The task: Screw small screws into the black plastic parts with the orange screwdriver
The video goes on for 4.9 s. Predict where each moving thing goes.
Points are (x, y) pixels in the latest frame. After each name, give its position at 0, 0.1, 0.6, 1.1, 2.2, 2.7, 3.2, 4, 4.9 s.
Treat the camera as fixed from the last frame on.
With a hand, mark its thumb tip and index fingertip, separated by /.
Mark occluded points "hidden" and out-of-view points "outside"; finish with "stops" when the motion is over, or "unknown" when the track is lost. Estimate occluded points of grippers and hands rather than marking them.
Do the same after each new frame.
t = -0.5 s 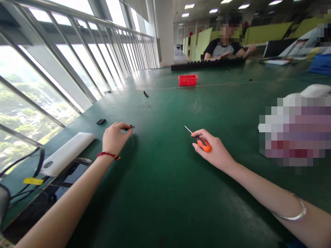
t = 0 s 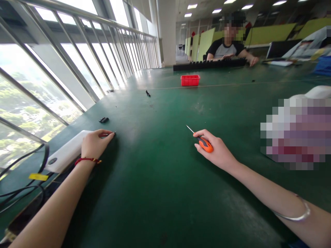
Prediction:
orange and black screwdriver: (202, 141) (203, 141) (202, 141) (202, 142) (205, 139) (215, 139) (213, 138) (214, 136) (214, 133)
small black plastic part: (111, 134) (112, 135) (112, 134) (112, 134) (182, 127) (183, 128) stops
left hand: (114, 134)/(111, 134) (111, 134)/(109, 133) (111, 135)/(108, 135) (113, 136)/(109, 135) (185, 129)/(186, 128) stops
right hand: (196, 146)/(194, 139) (196, 146)/(194, 139) (196, 146)/(194, 140) (196, 147)/(194, 140) (199, 141)/(197, 136) (208, 136)/(206, 138) (206, 137)/(204, 138) (207, 136)/(213, 126) (206, 137)/(214, 124)

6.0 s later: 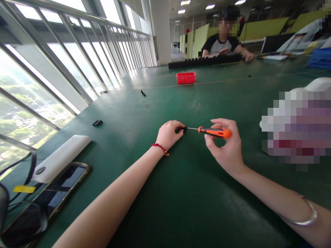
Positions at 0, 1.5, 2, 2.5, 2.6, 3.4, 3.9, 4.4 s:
orange and black screwdriver: (212, 132) (211, 133) (211, 140) (211, 138) (211, 133) (212, 140) (212, 139) (212, 134)
right hand: (204, 137)/(210, 126) (203, 138)/(208, 126) (201, 139)/(204, 133) (204, 137)/(206, 130) (204, 138)/(208, 126) (203, 138)/(208, 128) (203, 137)/(206, 130) (206, 135)/(210, 127)

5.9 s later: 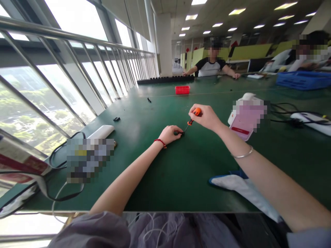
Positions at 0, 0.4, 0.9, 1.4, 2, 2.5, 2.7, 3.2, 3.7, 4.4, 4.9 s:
orange and black screwdriver: (194, 117) (185, 119) (189, 118) (193, 117) (192, 118) (190, 119) (190, 119) (190, 119) (191, 123) (191, 124) (192, 125)
small black plastic part: (180, 133) (179, 137) (180, 136) (180, 137) (180, 137) (180, 137) (180, 137) (181, 139) (182, 141) stops
left hand: (180, 135)/(183, 133) (180, 138)/(182, 137) (179, 138)/(182, 137) (180, 139)/(183, 137) (180, 138)/(182, 136) (180, 138)/(181, 138) (180, 139)/(181, 138) (181, 140)/(181, 140) (183, 143)/(182, 143) stops
right hand: (190, 115)/(192, 116) (184, 119)/(184, 118) (182, 120)/(187, 119) (188, 110)/(192, 116) (187, 112)/(191, 117) (185, 112)/(188, 118) (186, 114)/(187, 116) (187, 116)/(188, 117) (186, 116)/(190, 119) (187, 119)/(189, 118) (187, 119)/(190, 120)

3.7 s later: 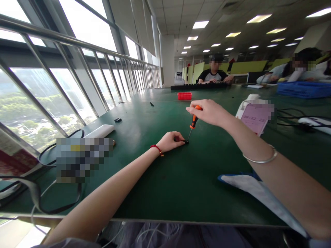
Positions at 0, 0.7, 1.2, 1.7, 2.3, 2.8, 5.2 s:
orange and black screwdriver: (195, 118) (194, 120) (195, 121) (194, 118) (194, 121) (196, 120) (250, 79)
right hand: (190, 111)/(193, 115) (190, 114)/(193, 114) (190, 114)/(193, 116) (190, 112)/(191, 111) (187, 112)/(192, 117) (191, 116)/(190, 115) (237, 60)/(225, 70)

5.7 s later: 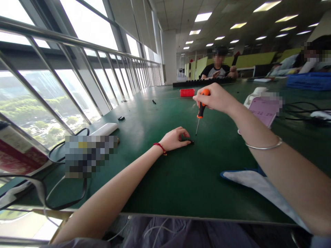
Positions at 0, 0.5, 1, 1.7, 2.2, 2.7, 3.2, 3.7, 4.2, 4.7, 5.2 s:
orange and black screwdriver: (202, 107) (194, 115) (194, 114) (197, 113) (195, 114) (196, 113) (195, 114) stops
right hand: (193, 99)/(199, 107) (187, 107)/(192, 114) (188, 106)/(193, 113) (192, 107)/(195, 110) (191, 108)/(194, 111) (191, 106)/(194, 110) (191, 108)/(194, 112) (189, 109)/(193, 112) (191, 98)/(196, 111) (189, 105)/(194, 112) (189, 111)/(192, 111)

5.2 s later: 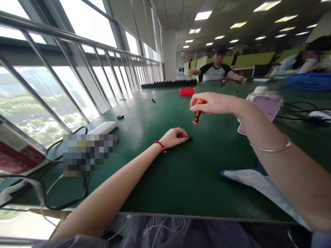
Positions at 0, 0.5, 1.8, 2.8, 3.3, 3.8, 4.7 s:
orange and black screwdriver: (198, 114) (198, 115) (197, 116) (198, 118) (198, 116) (198, 117) (183, 118)
right hand: (190, 110)/(193, 109) (190, 109)/(195, 112) (189, 106)/(195, 112) (189, 109)/(195, 113) (187, 111)/(194, 114) (188, 112)/(194, 115) (181, 119)/(186, 119)

